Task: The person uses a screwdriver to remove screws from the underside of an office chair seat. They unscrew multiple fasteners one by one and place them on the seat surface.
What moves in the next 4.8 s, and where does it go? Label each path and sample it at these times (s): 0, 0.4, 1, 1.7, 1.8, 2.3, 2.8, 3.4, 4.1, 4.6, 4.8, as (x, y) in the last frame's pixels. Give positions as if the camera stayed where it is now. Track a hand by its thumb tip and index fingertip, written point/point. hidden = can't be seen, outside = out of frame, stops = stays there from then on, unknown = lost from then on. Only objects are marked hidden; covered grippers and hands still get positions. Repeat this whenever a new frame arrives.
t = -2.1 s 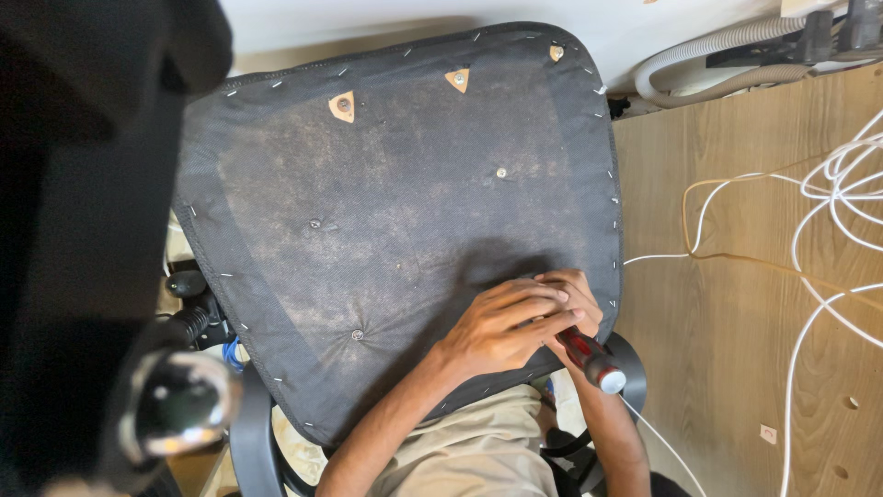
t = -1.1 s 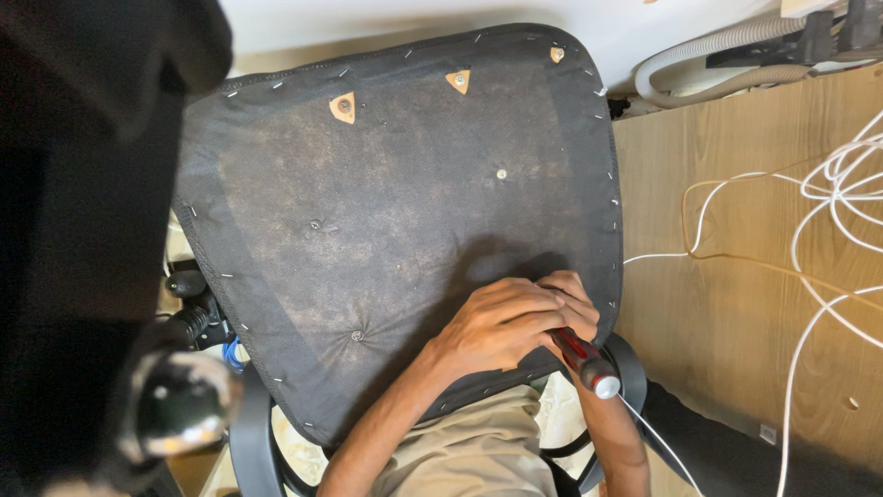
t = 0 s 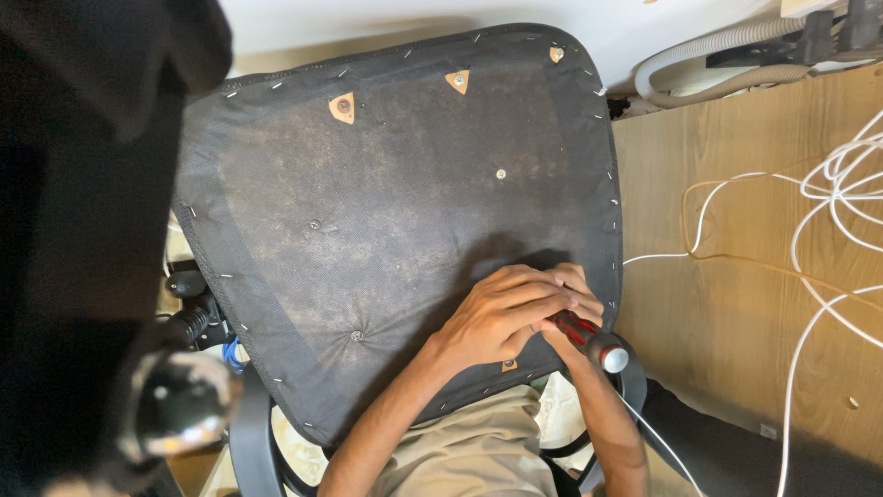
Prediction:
red and black screwdriver: (575, 330) (573, 345) (581, 334) (586, 325) (588, 327) (576, 321) (573, 340) (568, 335) (568, 354) (579, 329) (584, 329)
left hand: (547, 324)/(565, 301) (554, 331)/(552, 320) (540, 329)/(578, 314) (550, 315)/(564, 298) (561, 327)/(564, 307) (557, 331)/(553, 302) (544, 335)/(563, 317) (555, 329)/(558, 309) (532, 340)/(565, 332) (561, 334)/(549, 306) (559, 326)/(556, 304)
right hand: (517, 316)/(535, 294) (529, 315)/(538, 300) (523, 298)/(538, 293) (535, 298)/(543, 292) (533, 295)/(543, 288) (525, 295)/(532, 290) (521, 323)/(531, 299) (524, 309)/(529, 296) (517, 320)/(528, 296) (518, 295)/(529, 289) (519, 296)/(528, 288)

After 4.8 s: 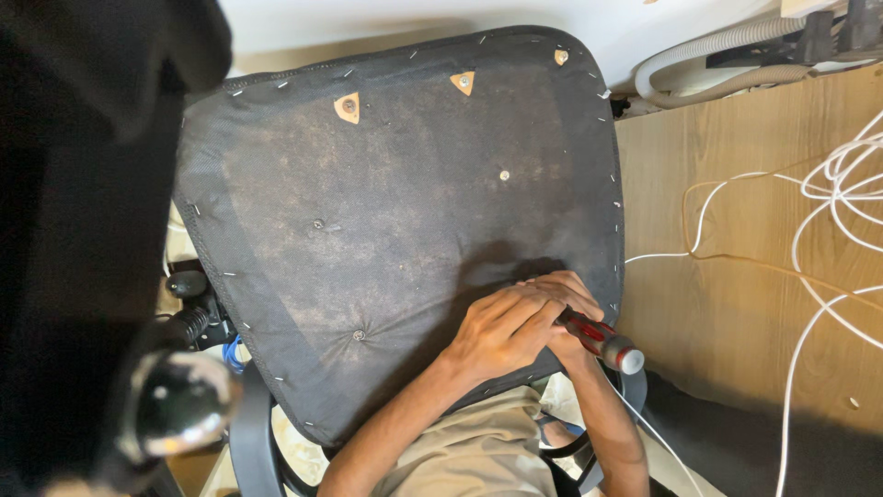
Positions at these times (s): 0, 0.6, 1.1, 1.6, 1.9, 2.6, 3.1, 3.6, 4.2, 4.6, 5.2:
red and black screwdriver: (585, 329) (591, 326) (596, 337) (583, 316) (629, 263) (601, 210) (590, 194) (578, 199) (577, 210) (578, 201) (582, 197)
left hand: (560, 326)/(557, 304) (564, 321)/(565, 301) (552, 327)/(579, 310) (548, 323)/(557, 293) (462, 243)/(478, 216) (490, 204)/(495, 182) (513, 195)/(508, 164) (543, 204)/(560, 169) (540, 206)/(556, 178) (555, 207)/(556, 169) (565, 210)/(560, 170)
right hand: (519, 296)/(529, 288) (536, 301)/(533, 291) (522, 290)/(534, 295) (524, 312)/(538, 291) (554, 243)/(553, 241) (533, 182)/(532, 176) (526, 179)/(523, 174) (522, 196)/(523, 205) (519, 196)/(530, 176) (524, 196)/(529, 185) (531, 195)/(518, 183)

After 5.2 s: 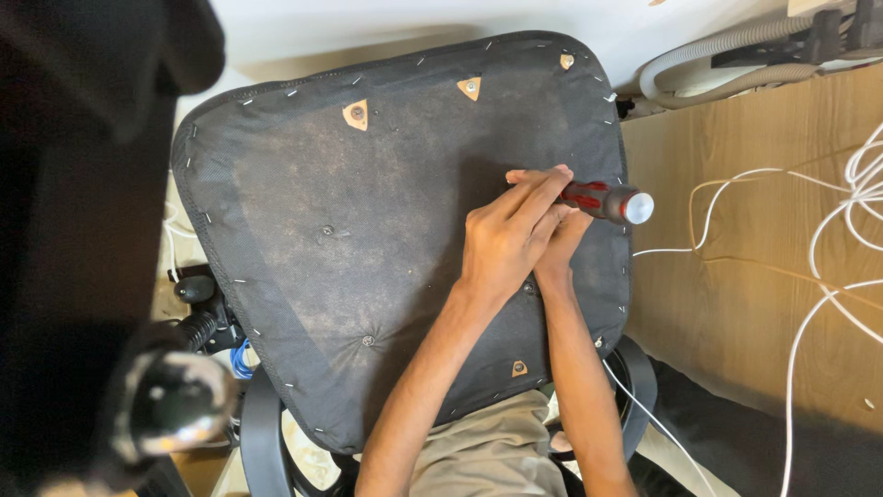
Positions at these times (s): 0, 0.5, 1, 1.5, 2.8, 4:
red and black screwdriver: (585, 196) (573, 200) (594, 208) (593, 201) (580, 213) (584, 222)
left hand: (567, 209)/(562, 170) (553, 199)/(572, 167) (562, 209)/(575, 178) (571, 208)/(569, 172) (548, 223)/(567, 185) (561, 227)/(583, 184)
right hand: (533, 194)/(520, 182) (516, 195)/(518, 178) (541, 190)/(531, 179) (524, 186)/(530, 180) (528, 206)/(547, 186) (536, 203)/(546, 182)

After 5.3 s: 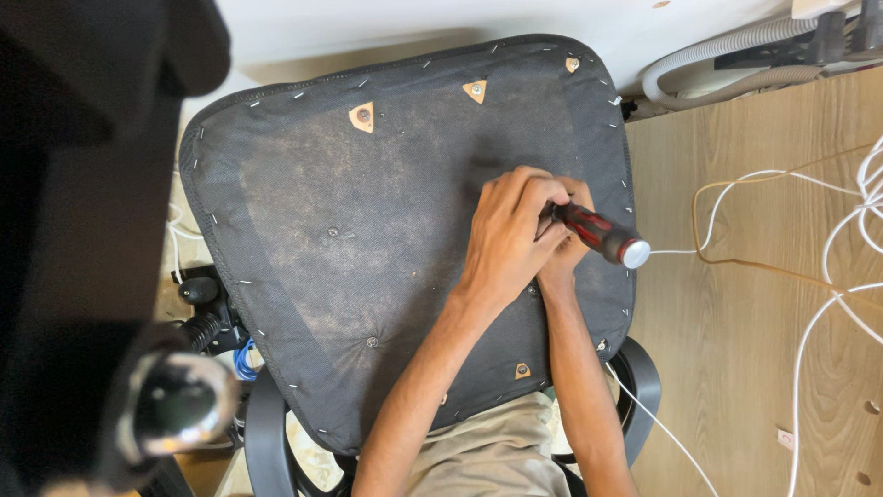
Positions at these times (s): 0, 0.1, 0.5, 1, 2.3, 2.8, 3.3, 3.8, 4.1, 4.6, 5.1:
red and black screwdriver: (585, 225) (589, 225) (597, 217) (599, 228) (584, 226) (601, 227) (599, 230) (564, 232) (590, 227) (576, 229) (570, 224)
left hand: (560, 221)/(560, 193) (567, 228)/(570, 191) (559, 221)/(579, 187) (563, 230)/(597, 190) (562, 228)/(578, 193) (557, 225)/(595, 190) (567, 231)/(587, 196) (549, 224)/(550, 201) (555, 228)/(584, 194) (551, 230)/(576, 199) (545, 226)/(557, 196)
right hand: (540, 200)/(544, 197) (541, 203)/(546, 202) (534, 211)/(536, 192) (539, 210)/(556, 193) (530, 203)/(541, 200) (533, 207)/(547, 192) (547, 201)/(551, 192) (520, 199)/(525, 188) (522, 202)/(531, 177) (527, 203)/(540, 192) (521, 202)/(532, 186)

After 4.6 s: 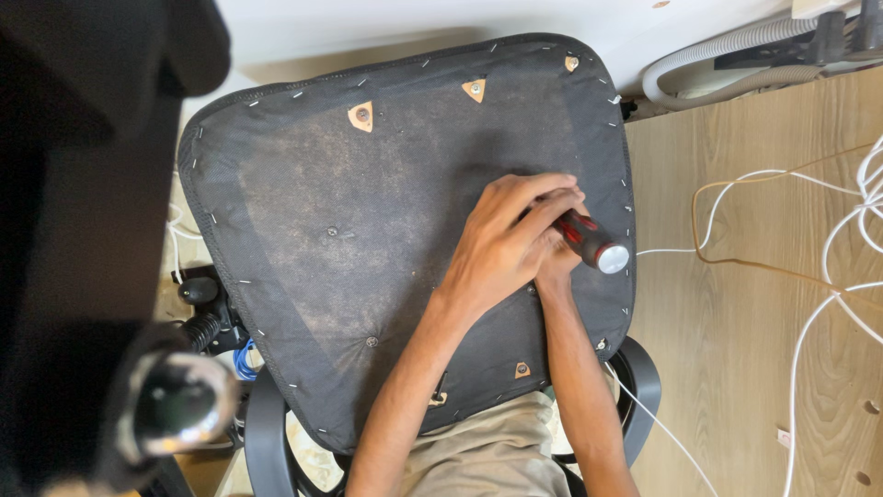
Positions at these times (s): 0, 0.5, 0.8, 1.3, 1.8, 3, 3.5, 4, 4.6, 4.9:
red and black screwdriver: (577, 229) (571, 223) (561, 235) (575, 225) (614, 224) (603, 242) (604, 232) (571, 224) (585, 232) (587, 232)
left hand: (551, 229)/(576, 198) (545, 226)/(557, 196) (538, 229)/(577, 188) (550, 228)/(566, 198) (556, 231)/(598, 188) (569, 247)/(600, 206) (566, 228)/(585, 202) (549, 225)/(564, 187) (561, 232)/(573, 204) (563, 240)/(581, 206)
right hand: (528, 203)/(540, 192) (521, 202)/(532, 186) (521, 202)/(531, 191) (530, 206)/(552, 182) (541, 197)/(544, 177) (577, 206)/(544, 176) (542, 200)/(546, 183) (520, 203)/(529, 190) (534, 203)/(539, 181) (566, 205)/(547, 185)

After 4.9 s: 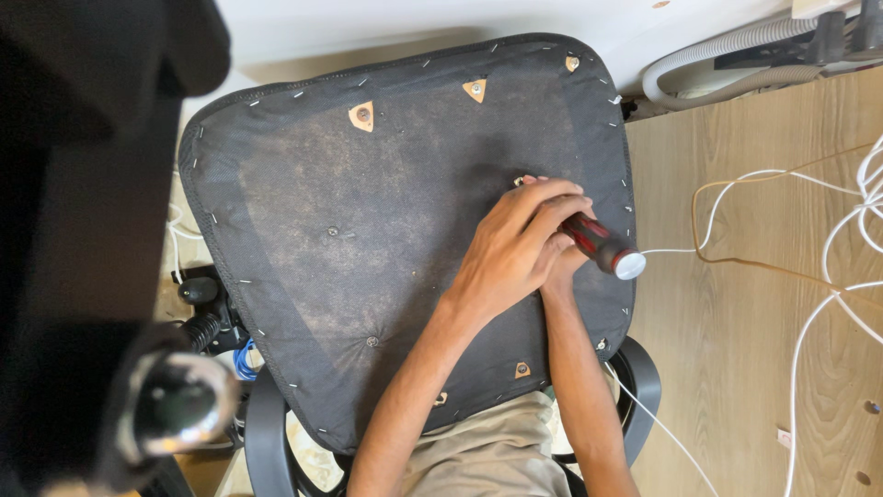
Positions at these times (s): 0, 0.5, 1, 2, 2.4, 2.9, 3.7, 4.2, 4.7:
red and black screwdriver: (586, 232) (616, 226) (586, 239) (614, 229) (601, 226) (599, 228) (582, 233) (572, 245) (580, 234)
left hand: (563, 240)/(581, 206) (567, 234)/(601, 189) (572, 241)/(576, 204) (577, 225)/(596, 199) (565, 222)/(574, 198) (556, 225)/(583, 193) (546, 232)/(585, 198) (546, 239)/(577, 203) (557, 231)/(557, 208)
right hand: (566, 205)/(547, 185) (542, 201)/(543, 183) (537, 204)/(547, 194) (573, 209)/(540, 178) (556, 205)/(523, 186) (531, 203)/(533, 174) (518, 197)/(520, 175) (519, 205)/(527, 194) (521, 205)/(531, 191)

